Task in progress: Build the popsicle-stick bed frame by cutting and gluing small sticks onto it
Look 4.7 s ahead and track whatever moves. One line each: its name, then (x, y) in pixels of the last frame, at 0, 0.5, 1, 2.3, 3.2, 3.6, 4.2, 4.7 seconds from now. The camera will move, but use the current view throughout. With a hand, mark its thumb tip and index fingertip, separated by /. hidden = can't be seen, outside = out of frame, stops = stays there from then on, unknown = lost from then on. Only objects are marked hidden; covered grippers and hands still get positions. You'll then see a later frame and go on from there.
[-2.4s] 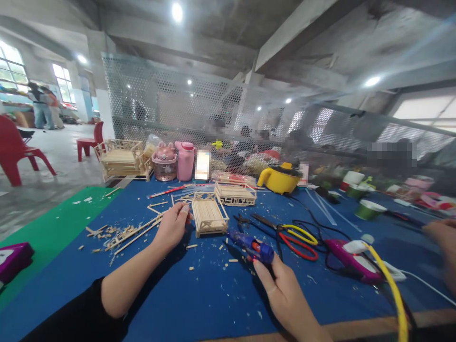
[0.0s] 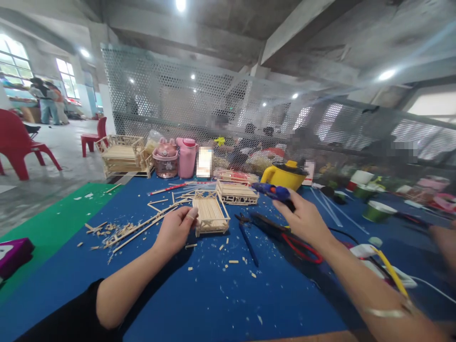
blue hot glue gun: (275, 193) (242, 185) (250, 187) stops
scissors with red and yellow handles: (289, 237) (289, 237) (289, 237) (276, 270) (264, 280) (273, 272) (287, 245) (284, 239)
short wooden stick: hidden (217, 237) (231, 251) (227, 240) (226, 245) (229, 246) (226, 248) (225, 248)
left hand: (197, 208)/(196, 224) (220, 240)/(217, 246) (231, 256)/(231, 258) (230, 239)/(226, 254) (229, 247)/(228, 263) (232, 248)/(228, 262) (226, 250)/(225, 262) (225, 248)/(224, 262)
right hand: (274, 200)/(271, 189) (247, 191)/(242, 174) (231, 245)/(233, 259) (261, 271)/(259, 256) (246, 291)/(242, 263) (258, 274)/(257, 255) (254, 222)/(249, 219) (228, 248)/(224, 247)

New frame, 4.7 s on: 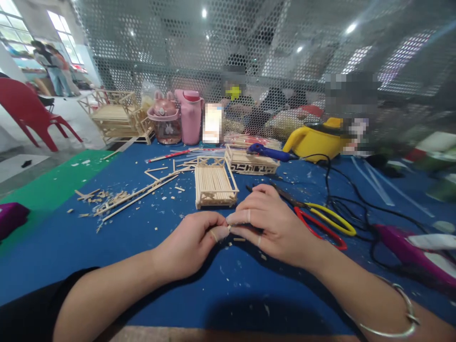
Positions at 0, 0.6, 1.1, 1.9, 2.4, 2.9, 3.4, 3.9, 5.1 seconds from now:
short wooden stick: (229, 226) (229, 202) (225, 200) (225, 200) (224, 198) hidden hidden hidden hidden
left hand: (228, 227)/(226, 241) (192, 196)/(186, 181) (191, 206)/(194, 177) (192, 207)/(195, 178) (194, 207)/(197, 178) (202, 205)/(201, 171) (203, 191)/(201, 159) (193, 175)/(197, 154) (206, 204)/(205, 165)
right hand: (233, 227)/(227, 225) (237, 202)/(235, 203) (231, 200)/(233, 203) (229, 200)/(227, 197) (231, 201)/(227, 197) (251, 192)/(244, 174) (253, 204)/(245, 175) (256, 202)/(251, 184) (235, 212)/(229, 201)

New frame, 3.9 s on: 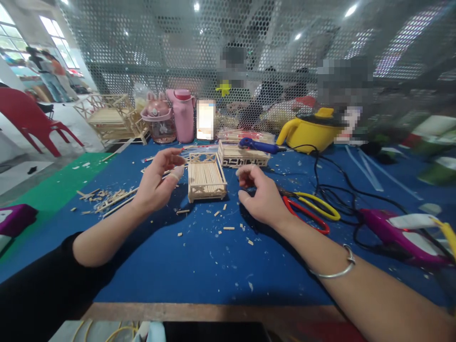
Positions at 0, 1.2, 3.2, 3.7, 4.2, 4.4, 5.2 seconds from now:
left hand: (182, 170)/(185, 151) (198, 197)/(195, 161) unknown
right hand: (244, 192)/(238, 176) (224, 203)/(219, 193) (238, 195)/(228, 174) (239, 193)/(229, 173) (240, 194)/(228, 173) (241, 193)/(228, 173) (241, 181)/(236, 164)

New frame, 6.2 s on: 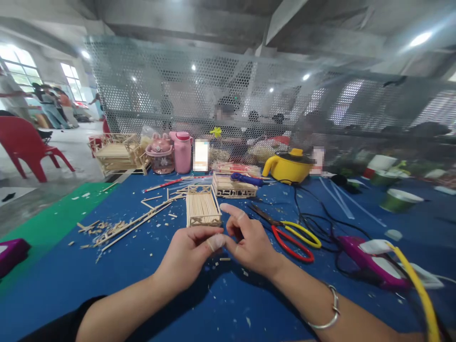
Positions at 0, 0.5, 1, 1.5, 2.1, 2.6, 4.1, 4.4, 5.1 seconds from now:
short wooden stick: (225, 259) (225, 259) (225, 259) (225, 259) (225, 259) (225, 259) (225, 259) (225, 259) (217, 230)
left hand: (226, 236)/(229, 236) (221, 236)/(218, 244) (218, 230)/(213, 244) (201, 210)/(201, 222) (214, 229)/(209, 247) (198, 216)/(199, 217) (211, 223)/(220, 191) (210, 221)/(212, 184) (193, 215)/(196, 204)
right hand: (219, 235)/(220, 207) (216, 241)/(218, 212) (216, 242)/(216, 231) (222, 232)/(224, 251) (213, 237)/(231, 280) (234, 232)/(234, 241) (225, 222)/(223, 206) (232, 217)/(230, 208) (220, 232)/(219, 234)

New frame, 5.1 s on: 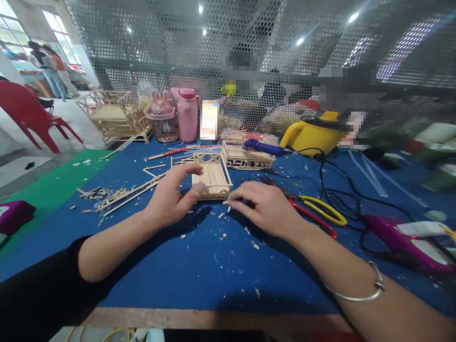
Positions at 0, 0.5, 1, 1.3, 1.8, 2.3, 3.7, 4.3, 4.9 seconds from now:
short wooden stick: (227, 202) (225, 208) (226, 208) (227, 209) (226, 196) (224, 190) hidden hidden hidden
left hand: (200, 185)/(202, 172) (220, 212)/(223, 185) (219, 210)/(222, 183) (220, 210)/(223, 186) (221, 206)/(222, 164) (217, 195)/(228, 154) (216, 190)/(223, 153) (215, 190)/(222, 151) (203, 181)/(207, 154)
right hand: (230, 205)/(229, 206) (231, 211)/(226, 210) (235, 210)/(230, 205) (233, 211)/(233, 210) (232, 197)/(231, 198) (230, 193)/(231, 194) (245, 184)/(239, 179) (252, 180)/(245, 172) (273, 155)/(275, 137)

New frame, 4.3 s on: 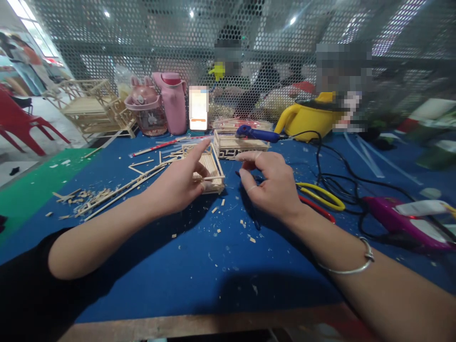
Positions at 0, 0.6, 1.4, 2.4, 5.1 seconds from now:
blue hot glue gun: (258, 135) (259, 133) (301, 112) (259, 192) (253, 129)
wooden stick bed frame: (207, 171) (201, 170) (196, 170) (195, 173) hidden
left hand: (205, 183)/(211, 139) (190, 174)/(194, 144) (187, 198)/(192, 186) (184, 199)/(192, 187) unknown
right hand: (245, 170)/(237, 161) (268, 141)/(269, 120) (278, 133)/(281, 137) (254, 208)/(255, 188) (237, 155)/(234, 150)

